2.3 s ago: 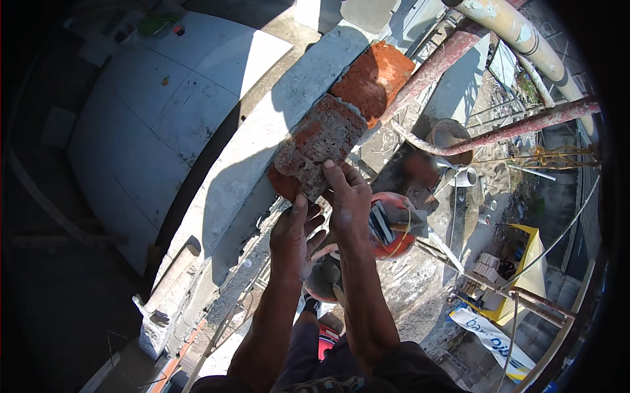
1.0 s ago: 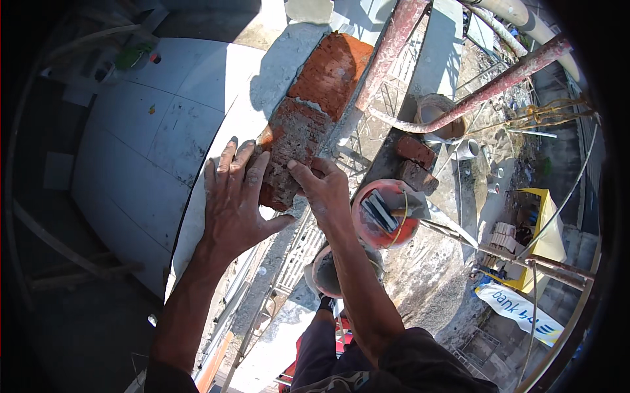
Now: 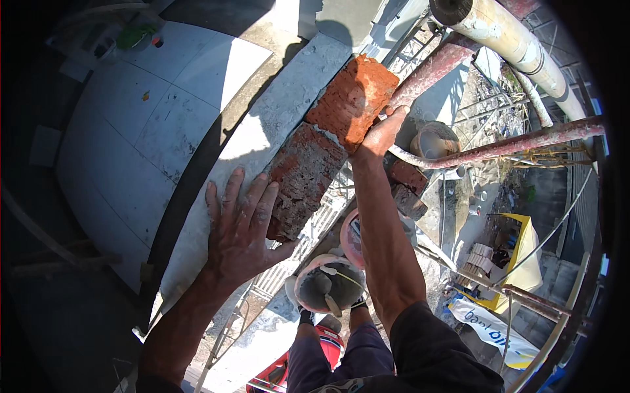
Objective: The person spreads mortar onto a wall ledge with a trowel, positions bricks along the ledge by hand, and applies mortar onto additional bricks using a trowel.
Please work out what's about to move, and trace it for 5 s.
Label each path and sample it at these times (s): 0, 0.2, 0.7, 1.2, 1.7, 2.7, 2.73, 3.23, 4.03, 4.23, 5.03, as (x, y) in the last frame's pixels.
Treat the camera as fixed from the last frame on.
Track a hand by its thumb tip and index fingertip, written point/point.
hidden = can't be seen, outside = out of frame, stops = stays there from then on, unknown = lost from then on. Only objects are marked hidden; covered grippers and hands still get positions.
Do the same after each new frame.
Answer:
mortar-stained red brick: (303, 181) (296, 179) (292, 180) (294, 181) (294, 179) (296, 180) (296, 180) (296, 180) (286, 179) stops
right hand: (406, 104)/(377, 84) (399, 104)/(376, 87) (399, 109)/(374, 100) (417, 112)/(393, 104) (395, 103)/(375, 98) (396, 95)/(379, 90) (397, 96)/(379, 91) (398, 106)/(378, 100) (375, 123)/(367, 119) (364, 134)/(361, 127) (350, 145)/(356, 132)

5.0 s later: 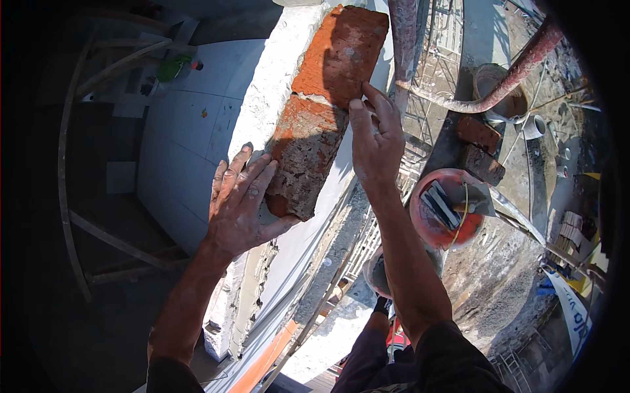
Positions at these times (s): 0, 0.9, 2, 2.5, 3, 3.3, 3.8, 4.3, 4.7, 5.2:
mortar-stained red brick: (305, 156) (298, 154) (294, 151) (293, 152) (293, 153) (289, 151) (288, 148) (287, 152) stops
left hand: (291, 224)/(274, 165) (283, 220)/(267, 160) (235, 93)/(233, 91) (318, 87)/(280, 34) (290, 80)/(288, 71) (287, 76)/(284, 67) (293, 87)/(291, 75) (290, 90)/(290, 79) (287, 97)/(288, 80) (271, 106)/(252, 74)
right hand: (354, 104)/(366, 90) (310, 182)/(334, 147) (294, 231)/(317, 177) (319, 236)/(330, 203) (328, 228)/(339, 206) (323, 217)/(335, 191) (284, 220)/(312, 160) (286, 214)/(310, 159) (285, 212)/(307, 158) (291, 216)/(318, 158)

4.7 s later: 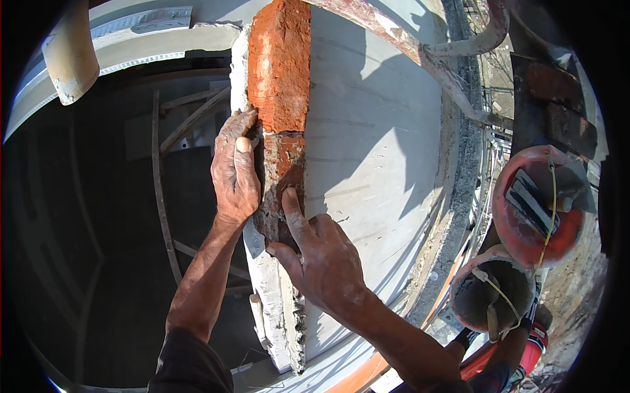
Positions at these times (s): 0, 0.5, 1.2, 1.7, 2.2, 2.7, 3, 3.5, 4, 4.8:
mortar-stained red brick: (282, 185) (285, 188) (289, 188) (294, 183) (299, 186) (282, 191) (282, 194) (293, 187) (288, 188) (285, 192)
left hand: (243, 140)/(250, 118) (231, 154)/(219, 128) (267, 249)/(246, 209) (298, 258)/(261, 201) (203, 196)/(212, 153) (183, 159)/(187, 117) (186, 164)/(186, 122) (168, 271)/(165, 235) (251, 327)/(256, 302) (294, 338)/(301, 329)
right hand: (276, 250)/(289, 191) (280, 254)/(293, 191) (296, 251)/(307, 184) (308, 244)/(315, 182) (312, 239)/(319, 181) (306, 243)/(315, 182) (307, 244)/(314, 183) (317, 239)/(318, 179) (316, 233)/(323, 178) (318, 221)/(320, 181)

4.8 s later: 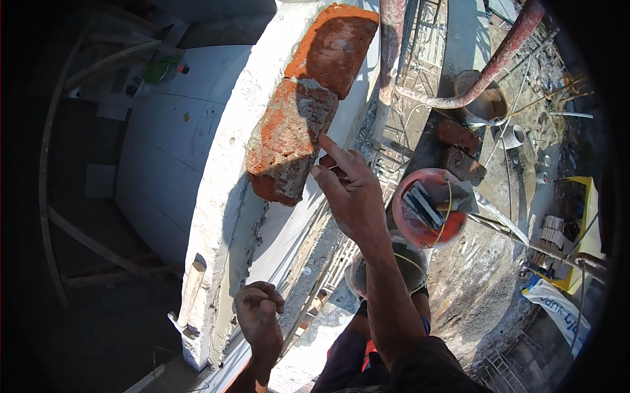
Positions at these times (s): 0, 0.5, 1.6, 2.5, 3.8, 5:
dark brown brick: (465, 167) (465, 167) (465, 167) (459, 171) (455, 313) (310, 308)
left hand: (268, 302)/(261, 295) (294, 297)/(291, 292) (326, 294)/(323, 290) (336, 294)/(329, 292) (405, 322)/(395, 316) (305, 312)/(299, 305)
right hand: (319, 172)/(324, 141) (336, 169)/(339, 144) (460, 284)/(457, 273) (472, 191)/(483, 173) (461, 327)/(454, 326) (389, 296)/(395, 290)

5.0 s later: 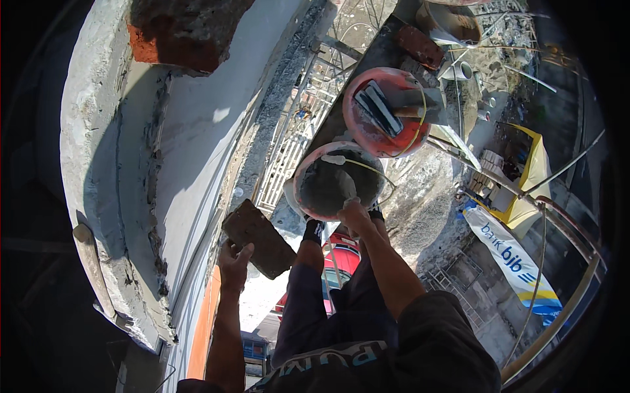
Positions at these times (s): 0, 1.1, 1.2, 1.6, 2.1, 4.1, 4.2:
dark brown brick: (259, 239) (295, 233) (265, 248) (283, 247) (292, 233) (271, 226) (278, 223)
steel trowel: (345, 189) (356, 183) (331, 188) (337, 182) (359, 201) (325, 207) (335, 204)
left hand: (253, 245)/(244, 236) (280, 245)/(276, 226) (271, 251)/(270, 230) (264, 256)/(265, 234) (277, 244)/(274, 218) (246, 228)/(263, 217) (248, 227)/(265, 217)
right hand: (347, 213)/(352, 205) (351, 209)/(355, 203) (345, 206)/(347, 208) (339, 196)/(341, 201) (375, 243)/(372, 232) (298, 230)/(312, 227) (300, 230)/(314, 227)

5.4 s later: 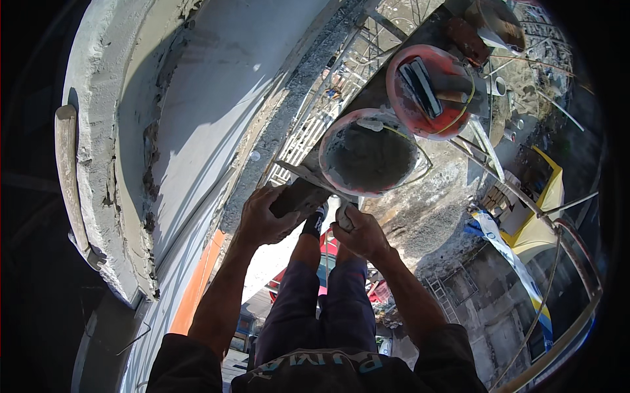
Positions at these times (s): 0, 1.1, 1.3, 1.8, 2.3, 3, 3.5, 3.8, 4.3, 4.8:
dark brown brick: (296, 199) (279, 214) (276, 216) (276, 215) (284, 206) (306, 232) (293, 228) (294, 229) (296, 229) (289, 215)
steel trowel: (310, 179) (297, 180) (320, 174) (368, 159) (355, 169) (343, 198) (381, 198) (350, 205) (349, 199) (376, 182)
left hand: (294, 217)/(284, 187) (274, 224)/(263, 201) (271, 225)/(262, 203) (270, 225)/(263, 202) (273, 216)/(268, 191) (277, 238)/(301, 204) (263, 236)/(295, 201) unknown
right hand: (334, 227)/(343, 217) (314, 227)/(320, 218) (326, 222)/(335, 215) (359, 181)/(368, 178) (378, 200)/(376, 193) (372, 214)/(372, 196) (396, 214)/(398, 196) (380, 211)/(381, 190) (387, 223)/(383, 198) (383, 227)/(390, 212)

